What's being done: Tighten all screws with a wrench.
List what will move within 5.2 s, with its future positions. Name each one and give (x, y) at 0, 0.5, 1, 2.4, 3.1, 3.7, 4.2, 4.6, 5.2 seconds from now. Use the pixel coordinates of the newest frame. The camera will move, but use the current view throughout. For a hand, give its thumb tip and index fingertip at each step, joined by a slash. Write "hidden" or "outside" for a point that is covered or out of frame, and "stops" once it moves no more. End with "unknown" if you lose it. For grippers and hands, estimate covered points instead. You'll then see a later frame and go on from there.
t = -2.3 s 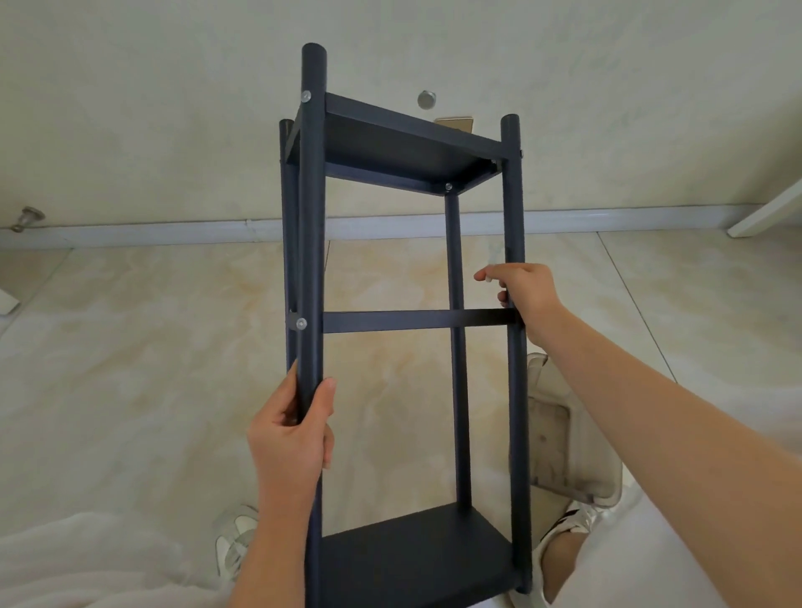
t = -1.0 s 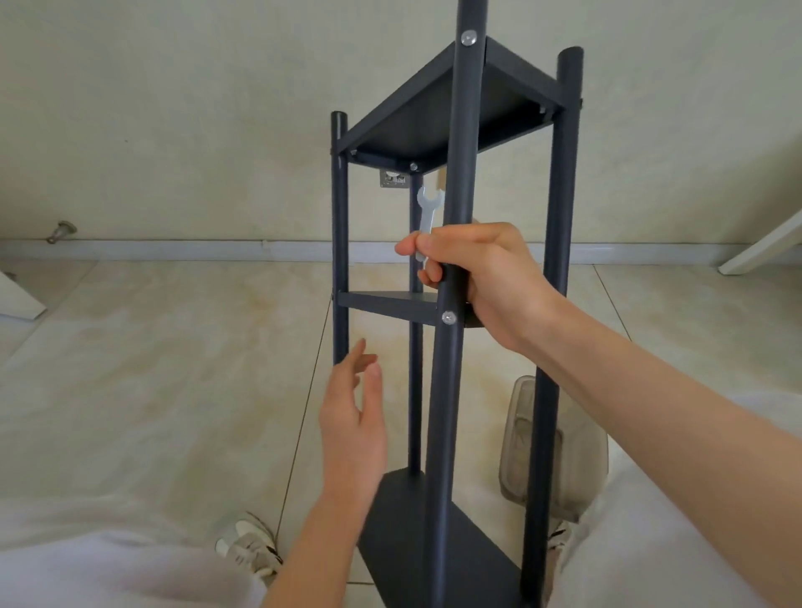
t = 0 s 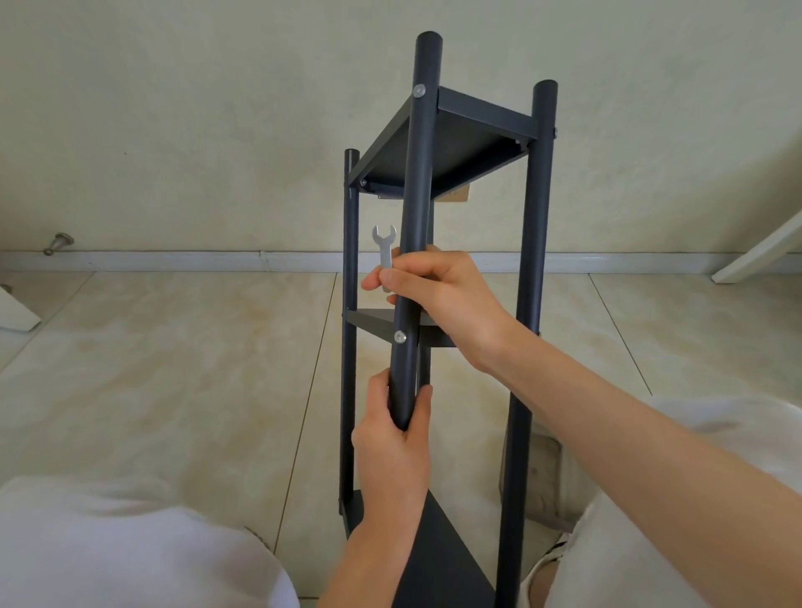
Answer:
black three-tier rack: (424, 331) (419, 330) (415, 334) (406, 333) (409, 336) stops
small silver wrench: (385, 256) (439, 306) (411, 391) (382, 349) (392, 358) (387, 353) (391, 369) (400, 364) (392, 358)
left hand: (430, 385)/(407, 376) (413, 381)/(386, 356) (389, 376)/(376, 352) (360, 380)/(369, 364) (362, 383)/(366, 361) (366, 384)/(367, 358) (362, 384)/(366, 367) stops
right hand: (379, 272)/(361, 282) (434, 317)/(422, 330) (414, 399)/(405, 422) (381, 349)/(385, 375) (400, 365)/(396, 394) (391, 355)/(388, 380) (399, 378)/(396, 404) (406, 371)/(400, 396) (392, 360)/(387, 385)

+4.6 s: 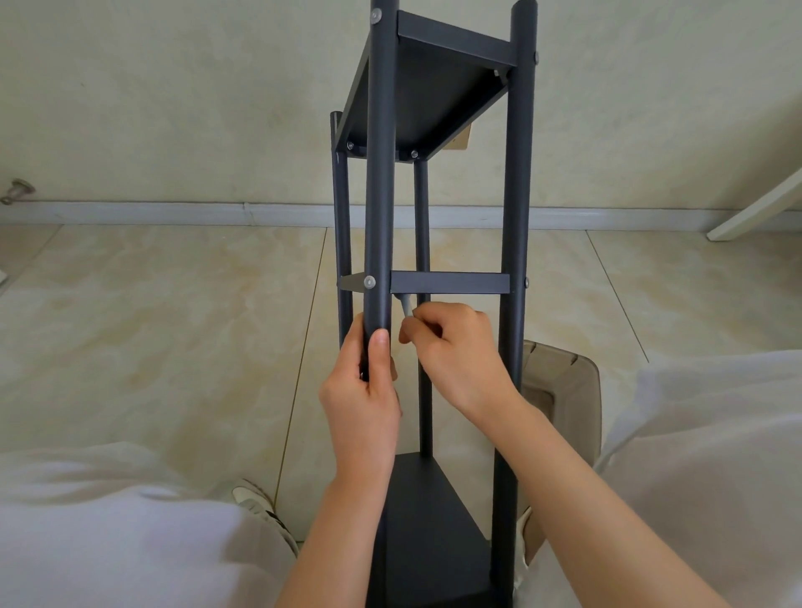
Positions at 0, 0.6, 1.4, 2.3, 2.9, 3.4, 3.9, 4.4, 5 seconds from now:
black three-tier rack: (425, 283) (423, 284) (418, 283) (430, 278) (429, 269) (442, 271) (442, 271) (424, 269) (376, 220)
small silver wrench: (409, 311) (400, 305) (398, 317) (573, 312) (536, 399) (534, 406) (531, 416) stops
left hand: (374, 333)/(373, 314) (372, 334)/(374, 319) (368, 332)/(370, 325) (386, 327)/(386, 322) (384, 320)/(394, 305) (405, 328)/(392, 318) (420, 342)/(397, 314) (383, 342)/(370, 329) (311, 273)/(292, 248)
right hand: (413, 320)/(406, 346) (398, 309)/(393, 335) (396, 324)/(401, 355) (557, 322)/(544, 342) (522, 418)/(518, 420) (527, 421)/(522, 426) (555, 199)/(521, 214) (487, 170)/(492, 167) (430, 147)/(432, 130)

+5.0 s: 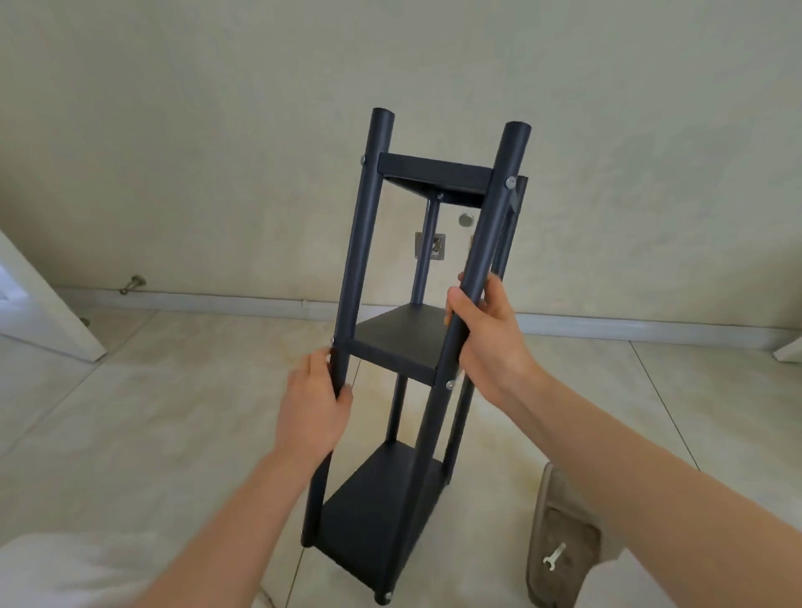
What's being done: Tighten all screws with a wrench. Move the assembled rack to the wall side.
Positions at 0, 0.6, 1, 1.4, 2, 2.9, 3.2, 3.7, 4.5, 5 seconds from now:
black three-tier rack: (403, 341) (408, 354) (397, 348) (371, 346) (338, 315) (277, 162) outside outside outside outside
left hand: (345, 381)/(333, 358) (466, 232)/(446, 221) (403, 227)/(398, 234) (336, 226)/(336, 246) (270, 194)/(275, 222) (182, 126)/(194, 127) outside outside outside outside
right hand: (449, 289)/(452, 275) (396, 325)/(401, 295) (497, 307)/(501, 312) (499, 280)/(516, 283) (466, 237)/(461, 239) (373, 129)/(369, 132) outside outside outside outside

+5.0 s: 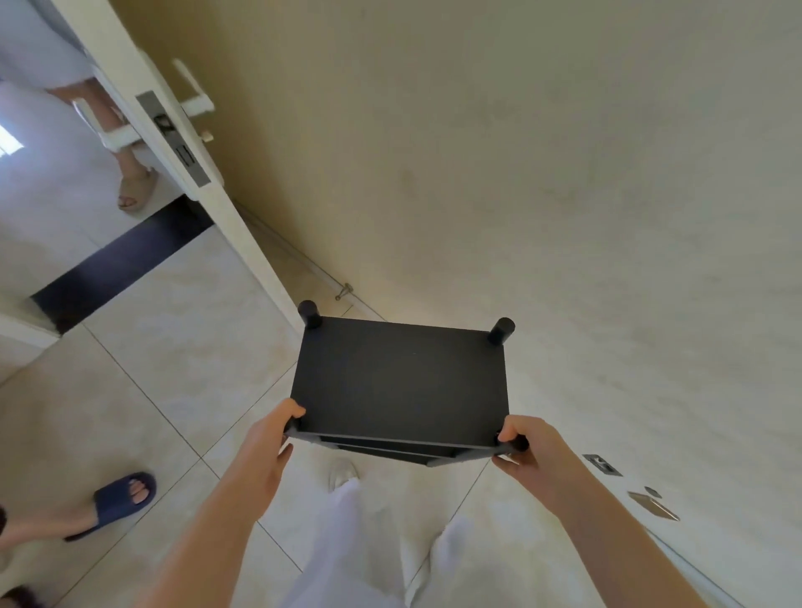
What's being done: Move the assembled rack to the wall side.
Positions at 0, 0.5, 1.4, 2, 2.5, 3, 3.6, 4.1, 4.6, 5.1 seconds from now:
black three-tier rack: (400, 392) (359, 308) (348, 296) (350, 306) (350, 303) (356, 295) (355, 277) (348, 271) stops
left hand: (302, 411)/(301, 415) (275, 323)/(271, 326) (283, 287)/(292, 288) (290, 295)/(302, 294) (325, 269)/(324, 268) (334, 261)/(332, 255) (332, 246)/(328, 241) (328, 238)/(326, 233) stops
right hand: (499, 443)/(508, 438) (429, 363)/(432, 353) (380, 350)/(384, 347) (375, 358)/(376, 351) (385, 316)/(398, 320) (386, 316)/(402, 316) (386, 296)/(401, 295) (379, 292)/(394, 291) (387, 294)/(397, 289) (390, 292)/(400, 288)

